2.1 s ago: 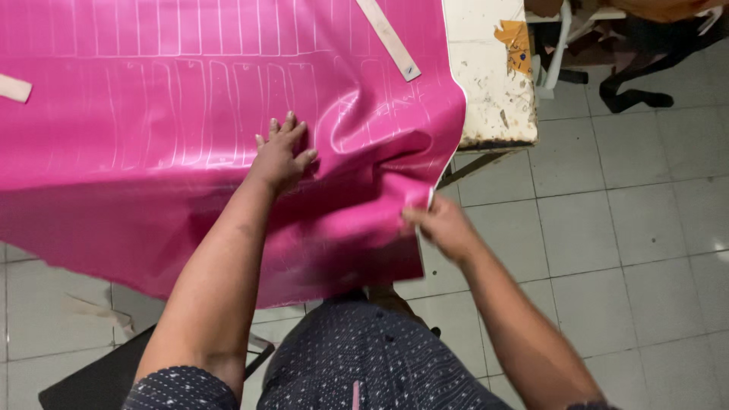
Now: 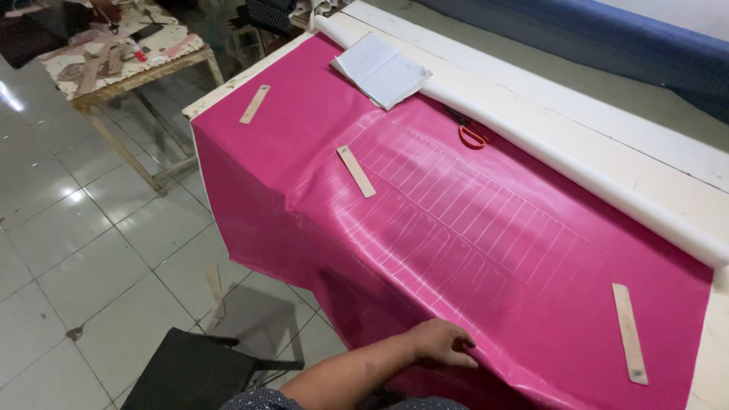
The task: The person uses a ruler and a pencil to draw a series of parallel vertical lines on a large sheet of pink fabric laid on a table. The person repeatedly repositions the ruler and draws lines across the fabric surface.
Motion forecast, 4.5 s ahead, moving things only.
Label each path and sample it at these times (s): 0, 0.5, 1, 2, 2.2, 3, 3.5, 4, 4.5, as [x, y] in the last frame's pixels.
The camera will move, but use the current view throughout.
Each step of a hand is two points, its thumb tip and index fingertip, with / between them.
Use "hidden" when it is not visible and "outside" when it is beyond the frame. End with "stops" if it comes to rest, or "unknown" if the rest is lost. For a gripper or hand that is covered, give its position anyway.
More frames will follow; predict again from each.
pink fabric sheet: [456, 233] [441, 215] [431, 208] [491, 253] stops
beige ruler strip: [629, 333] [629, 333] [629, 333] [604, 359] [594, 367] [663, 220] [676, 311] [665, 309] [665, 310]
left hand: [479, 372]/[475, 345] [432, 306]/[435, 271] [444, 305]/[444, 278] [555, 393]/[566, 345] [555, 403]/[565, 351] [569, 336]/[556, 334] [628, 312]/[634, 302] [678, 322]/[688, 293] [679, 325]/[691, 296]

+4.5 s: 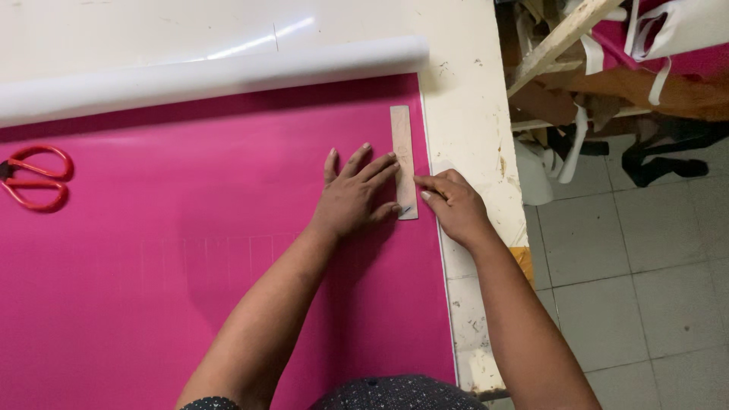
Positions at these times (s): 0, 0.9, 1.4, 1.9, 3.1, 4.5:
thin pencil: hidden hidden [435, 128] [412, 93] [433, 217] [407, 172]
left hand: [401, 209]/[396, 160] [401, 209]/[396, 163] [399, 210]/[395, 169] [398, 202]/[405, 151] [401, 187]/[406, 155] [435, 213]/[431, 199]
right hand: [425, 195]/[415, 178] [422, 198]/[414, 178] [443, 104]/[438, 111] [407, 83]/[403, 88] [426, 219]/[424, 217] [400, 165]/[408, 165]

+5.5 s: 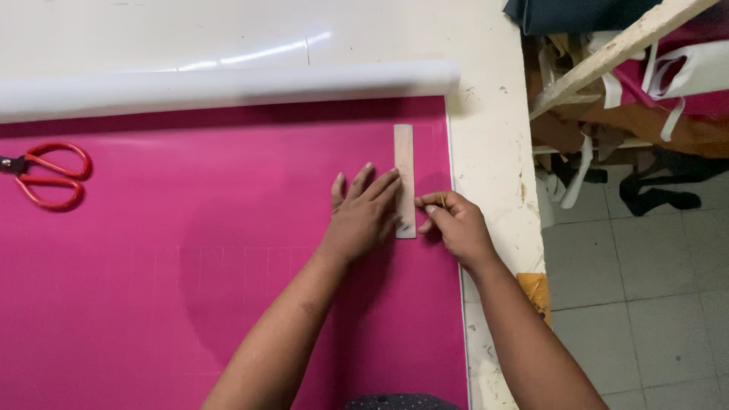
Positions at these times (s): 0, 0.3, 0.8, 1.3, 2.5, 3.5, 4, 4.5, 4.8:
beige ruler strip: [404, 181] [403, 182] [404, 182] [403, 182] [407, 174] [408, 170] [408, 169] [322, 186] [320, 187]
thin pencil: [443, 203] [443, 205] [445, 207] [444, 208] [446, 210] [404, 119] [438, 154] [473, 190] [477, 192]
left hand: [397, 218]/[398, 179] [397, 219]/[396, 180] [400, 220]/[398, 181] [400, 221]/[399, 183] [411, 220]/[412, 217] [427, 209]/[418, 202] [425, 205]/[421, 196] [327, 226]/[312, 191] [298, 222]/[290, 194]
right hand: [431, 207]/[422, 199] [430, 212]/[419, 205] [432, 213]/[420, 205] [429, 213]/[418, 205] [441, 212]/[439, 208] [398, 116]/[403, 118] [418, 107]/[423, 110] [464, 197]/[447, 199] [466, 201]/[456, 198]

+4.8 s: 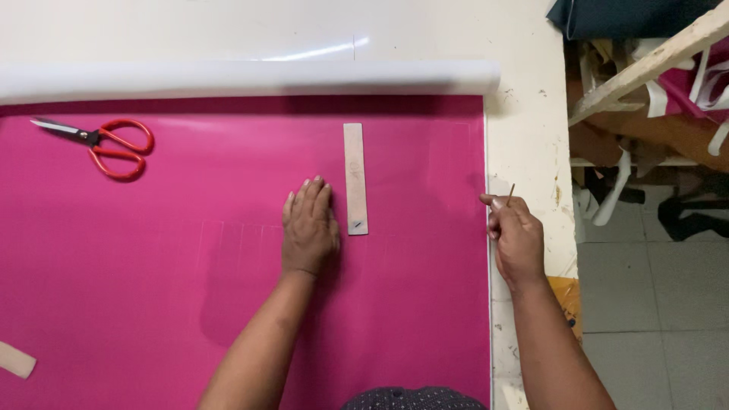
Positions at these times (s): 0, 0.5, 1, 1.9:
thin pencil: [510, 194] [501, 132] [492, 129] [476, 135]
left hand: [332, 211]/[326, 185] [354, 216]/[340, 185] stops
right hand: [499, 203]/[488, 199] [482, 124]/[474, 122] [475, 119]/[469, 121] [470, 125]/[460, 131]

